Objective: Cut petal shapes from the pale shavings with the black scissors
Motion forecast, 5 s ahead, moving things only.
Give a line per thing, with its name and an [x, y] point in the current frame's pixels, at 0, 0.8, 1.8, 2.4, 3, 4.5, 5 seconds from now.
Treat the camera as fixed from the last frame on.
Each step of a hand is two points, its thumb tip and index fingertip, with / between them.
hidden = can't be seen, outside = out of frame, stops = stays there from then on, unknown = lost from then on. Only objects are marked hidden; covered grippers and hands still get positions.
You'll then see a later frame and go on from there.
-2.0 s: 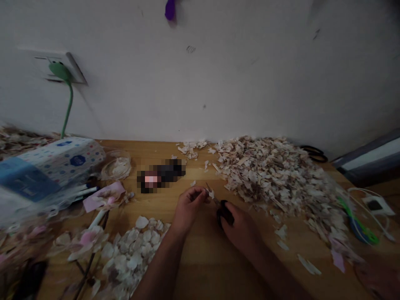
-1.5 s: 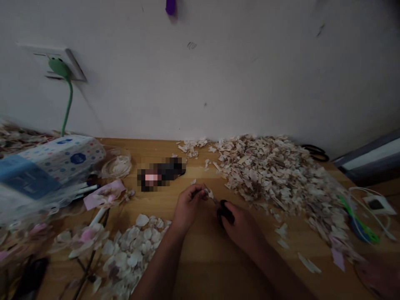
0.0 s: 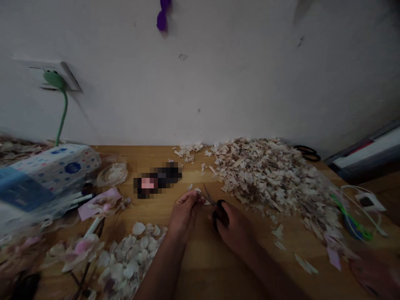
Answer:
left hand: [198, 192]/[198, 194] [205, 197]/[203, 198] stops
right hand: [215, 216]/[216, 206] [211, 219]/[214, 218] [213, 219]/[214, 216] stops

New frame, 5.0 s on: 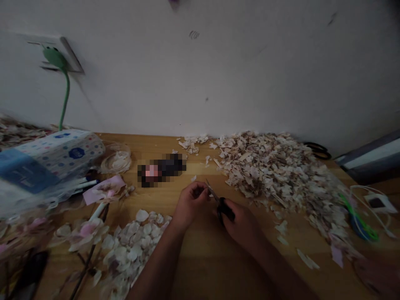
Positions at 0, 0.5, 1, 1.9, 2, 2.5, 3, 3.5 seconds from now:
right hand: [222, 212]/[218, 206] [221, 211]/[219, 209] [221, 212]/[220, 211] [221, 210]/[219, 210] [220, 211]/[219, 210] [219, 211]/[220, 212] [221, 211]/[219, 210] [223, 213]/[227, 216]

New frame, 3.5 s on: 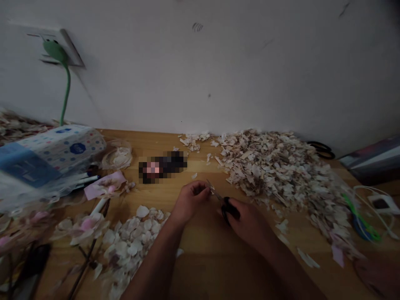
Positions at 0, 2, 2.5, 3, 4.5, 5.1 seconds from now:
black scissors: [225, 203] [232, 249] hidden hidden [326, 250] [328, 252]
left hand: [213, 189]/[212, 192] [170, 270]/[174, 249] unknown
right hand: [223, 210]/[227, 213] [237, 256]/[221, 251] unknown

